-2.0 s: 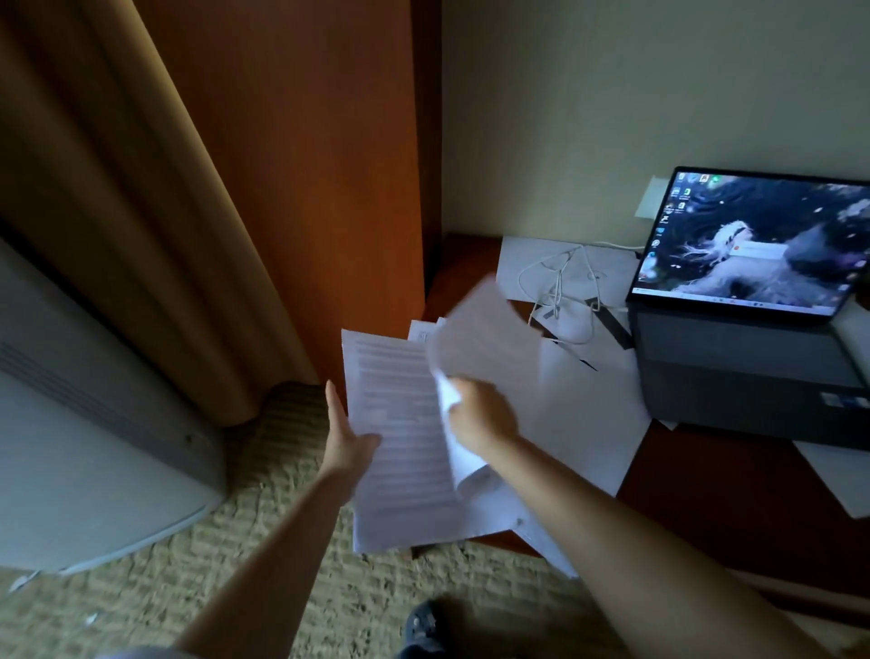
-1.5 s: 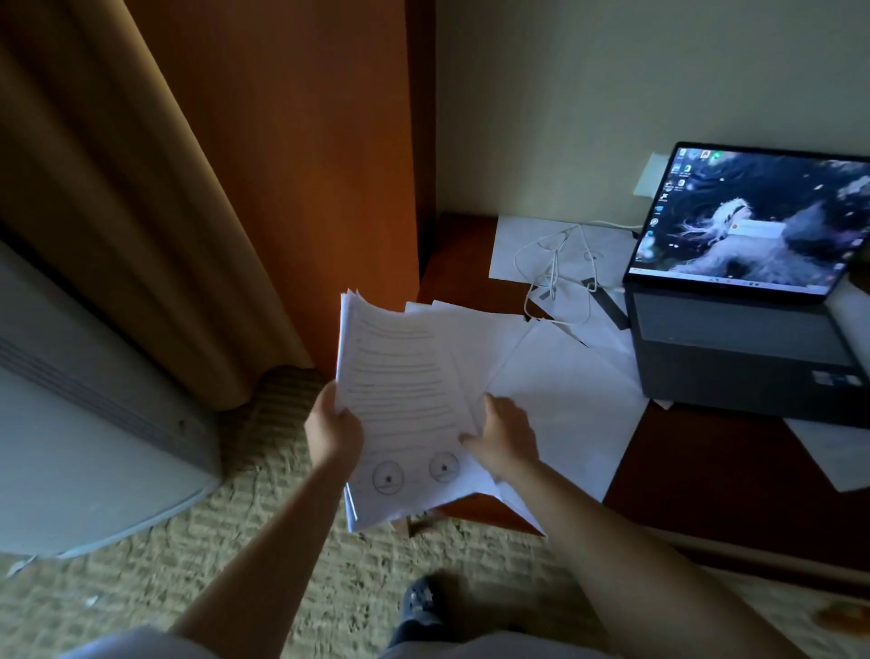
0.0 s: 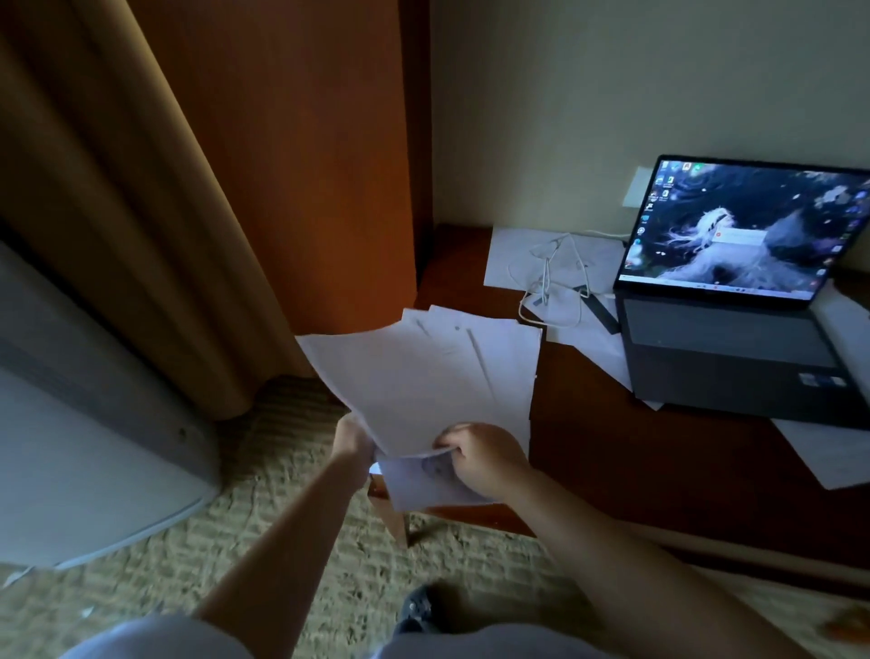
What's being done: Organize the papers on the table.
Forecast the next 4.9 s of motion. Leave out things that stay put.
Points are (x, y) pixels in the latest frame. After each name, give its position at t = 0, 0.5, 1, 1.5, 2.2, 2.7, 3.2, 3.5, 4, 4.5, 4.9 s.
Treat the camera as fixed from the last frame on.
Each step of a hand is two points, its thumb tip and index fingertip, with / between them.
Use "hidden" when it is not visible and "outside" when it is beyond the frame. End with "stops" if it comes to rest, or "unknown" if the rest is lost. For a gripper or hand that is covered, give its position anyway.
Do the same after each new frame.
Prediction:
thick stack of white papers: (419, 469) (443, 422) (444, 425) (436, 443) (452, 423) (460, 317) (460, 326) (457, 316) (464, 330) (460, 331) (456, 324)
white paper sheet: (408, 385) (461, 401) (465, 391) (460, 303) (455, 416) hidden hidden hidden hidden hidden hidden
left hand: (373, 420)/(392, 414) (392, 390)/(402, 414) (402, 426)/(404, 427) (388, 434)/(401, 421) (401, 421)/(387, 416) (402, 341)/(397, 313) (434, 307)/(410, 281) (434, 312)/(391, 279) (440, 257)/(398, 233) (429, 274)/(395, 254) (426, 329)/(410, 317)
right hand: (454, 446)/(439, 456) (424, 418)/(424, 426) (399, 438)/(438, 391) (528, 388)/(531, 368) (522, 454)/(524, 445) (513, 341)/(522, 320) (510, 277)/(542, 253) (515, 283)/(523, 259) (536, 242)/(546, 243) (504, 294)/(517, 281) (511, 320)/(521, 323)

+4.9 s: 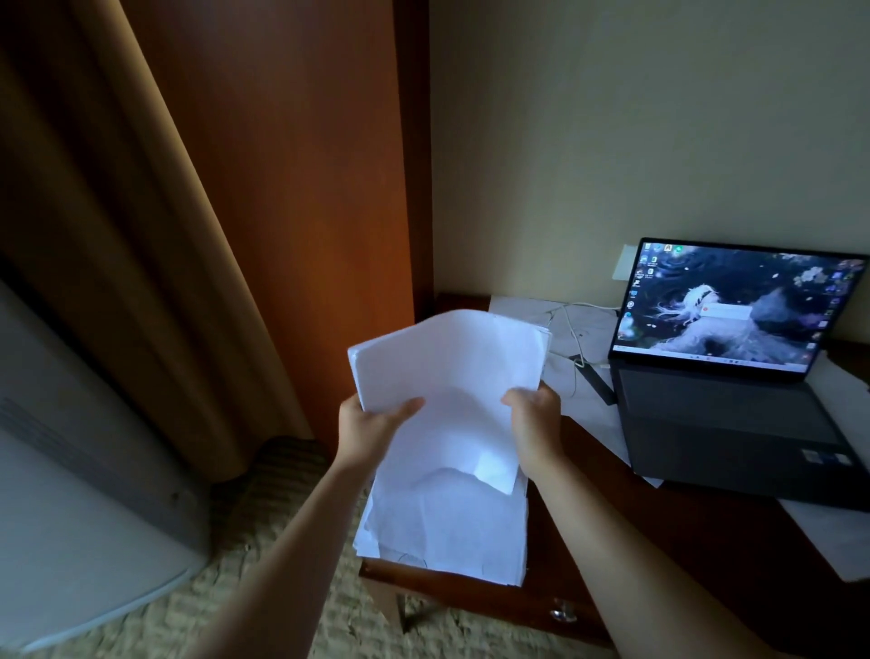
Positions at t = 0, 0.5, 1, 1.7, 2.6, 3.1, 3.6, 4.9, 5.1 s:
thick stack of white papers: (449, 401) (459, 464) (453, 476) (457, 483) (452, 402) (454, 402) (456, 400) (454, 406) (449, 404)
left hand: (419, 405)/(404, 393) (410, 449)/(409, 438) (411, 458)/(397, 443) (421, 478)/(422, 455) (423, 377)/(390, 342) (431, 365)/(399, 335) (427, 361)/(401, 339) (398, 330)/(371, 307) (419, 373)/(384, 340)
right hand: (501, 398)/(511, 401) (513, 466)/(515, 441) (494, 478)/(513, 461) (492, 468)/(507, 459) (498, 356)/(549, 318) (514, 367)/(563, 311) (538, 362)/(557, 325) (490, 372)/(499, 367) (487, 388)/(496, 385)

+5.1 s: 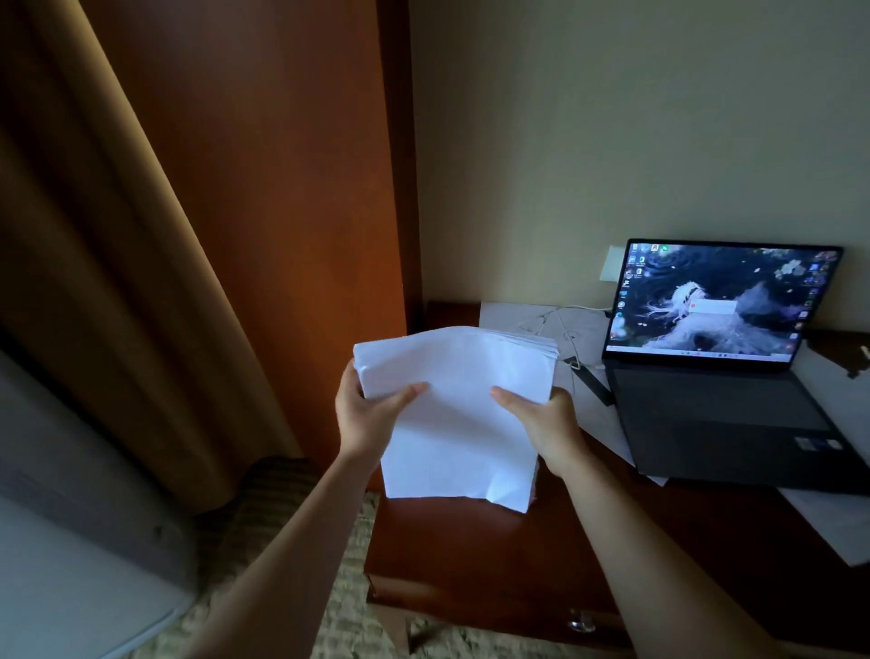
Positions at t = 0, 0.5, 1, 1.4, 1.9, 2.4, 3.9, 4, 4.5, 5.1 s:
thick stack of white papers: (455, 417) (448, 461) (452, 488) (453, 490) (447, 468) stops
blank white paper sheet: (544, 322) (544, 322) (544, 322) (544, 322) (544, 322) (513, 298) (658, 522) (695, 521) (850, 503) outside
printed paper sheet: (832, 522) (832, 522) (832, 522) (832, 522) (832, 522) (832, 522) (832, 522) (832, 522) (832, 522) (852, 459)
left hand: (423, 387)/(384, 355) (420, 439)/(405, 435) (403, 462)/(400, 445) (402, 454)/(393, 430) (471, 360)/(472, 359) (476, 324)/(479, 323) (559, 501)/(560, 479) (596, 520)/(588, 496) (756, 506)/(754, 485) (802, 471)/(814, 456)
right hand: (493, 398)/(502, 394) (477, 437)/(488, 426) (483, 465)/(507, 454) (485, 437)/(499, 420) (501, 368)/(496, 358) (495, 363)/(517, 345) (707, 530)/(691, 531) (733, 536)/(723, 532) outside outside

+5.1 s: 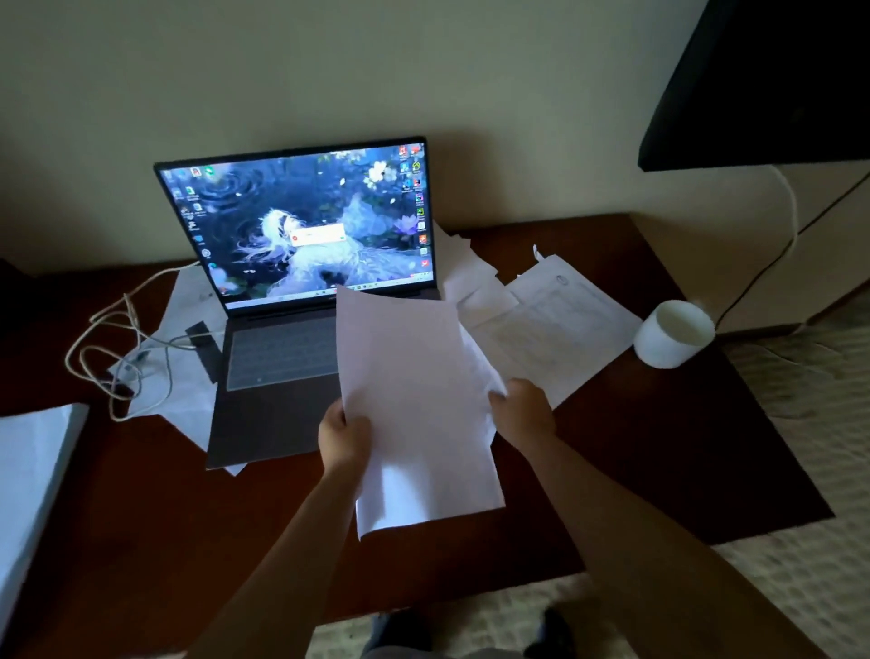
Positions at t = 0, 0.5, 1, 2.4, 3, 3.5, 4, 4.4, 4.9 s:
blank white paper sheet: (415, 410) (460, 462) (534, 489) hidden hidden hidden hidden hidden hidden
printed paper sheet: (478, 374) (511, 359) (551, 290) (481, 389) (518, 444) hidden hidden hidden hidden
printed papers with a circled mark: (560, 326) (560, 326) (560, 326) (574, 309) (520, 298) (526, 451) (538, 456) (563, 450) (568, 447)
left hand: (358, 428)/(371, 408) (416, 507)/(416, 477) (489, 501)/(484, 474) (437, 400)/(444, 397) (474, 422)/(465, 408) (483, 461)/(492, 472) (486, 451)/(495, 470) (538, 464)/(496, 442) (498, 454)/(498, 452)
right hand: (495, 394)/(502, 407) (568, 375)/(576, 386) (662, 319)/(653, 341) (543, 356)/(547, 365) (586, 323)/(582, 292) (609, 458)/(599, 424) (598, 470)/(599, 441) (522, 435)/(522, 455) (521, 458)/(514, 459)

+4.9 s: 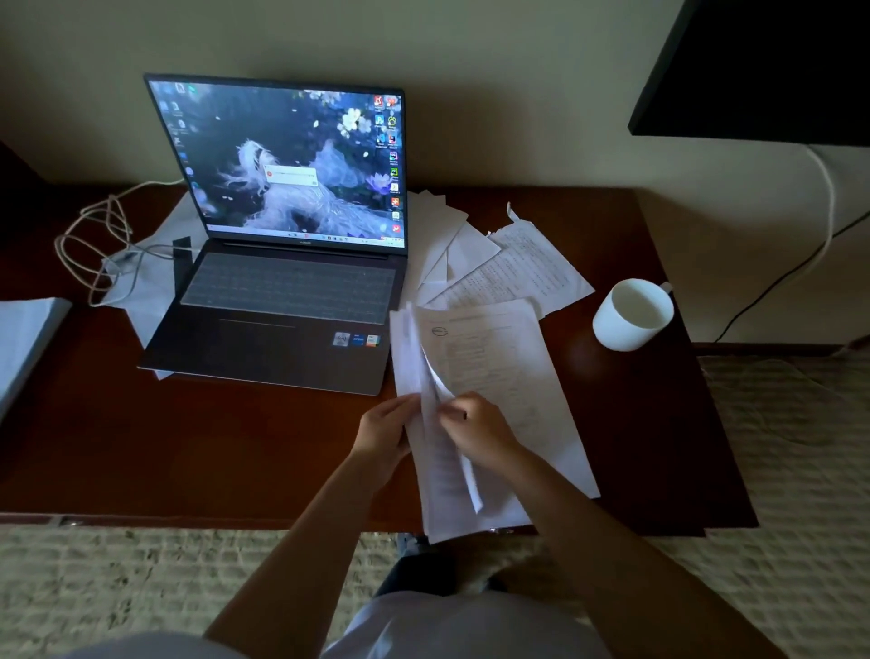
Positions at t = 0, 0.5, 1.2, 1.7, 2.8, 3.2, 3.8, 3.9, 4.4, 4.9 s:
printed papers with a circled mark: (496, 410) (497, 411) (496, 418) (489, 416) (468, 441) (467, 389) (465, 328) (460, 322) (449, 287) (436, 298)
torn handwritten paper sheet: (523, 272) (523, 272) (523, 272) (523, 272) (523, 272) (523, 272) (523, 272) (523, 272) (523, 272) (523, 218)
left hand: (418, 403)/(423, 403) (428, 400)/(434, 406) (424, 400)/(422, 403) (419, 394)/(424, 410) (420, 394)/(418, 404) (395, 380)/(403, 370) (418, 315)/(396, 304) (426, 325)/(402, 320) (403, 332)/(397, 329) (379, 323)/(390, 319)
right hand: (437, 409)/(436, 411) (421, 419)/(437, 416) (459, 406)/(460, 419) (436, 426)/(438, 426) (450, 415)/(447, 429) (512, 364)/(525, 344) (537, 291)/(559, 260) (527, 301)/(543, 270) (507, 312)/(502, 289) (501, 299)/(508, 310)

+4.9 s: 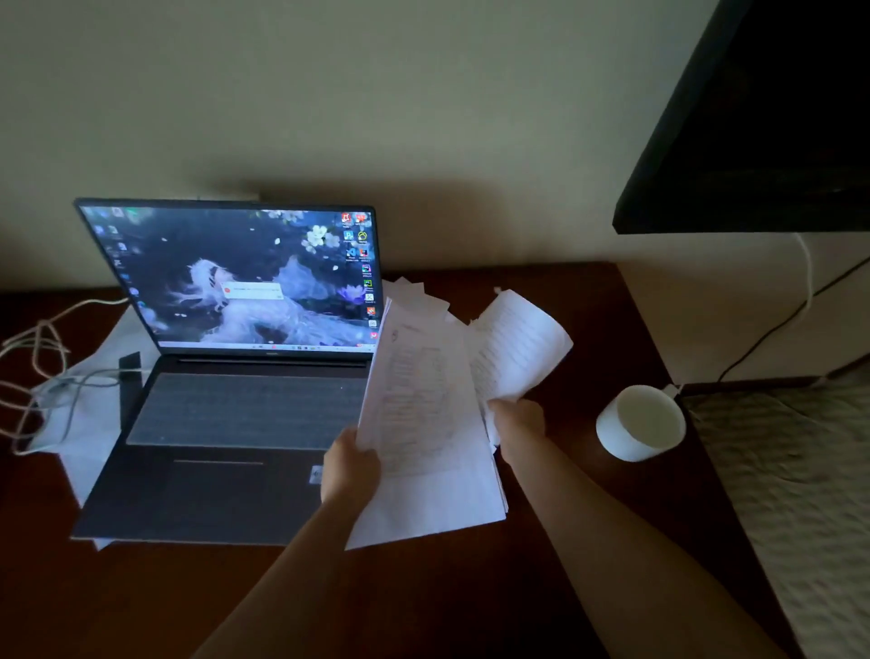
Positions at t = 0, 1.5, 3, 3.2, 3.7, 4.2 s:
torn handwritten paper sheet: (517, 347) (482, 525) (494, 552) (507, 565) (502, 561) (501, 558)
left hand: (360, 452)/(373, 444) (413, 481)/(393, 465) (439, 603)/(426, 582) (430, 605)/(423, 584) (437, 574)/(420, 576) (406, 556)/(402, 554)
right hand: (494, 405)/(502, 412) (520, 459)/(525, 428) (538, 490)/(533, 494) (548, 491)/(554, 508) (535, 483)/(542, 470) (531, 488)/(534, 482)

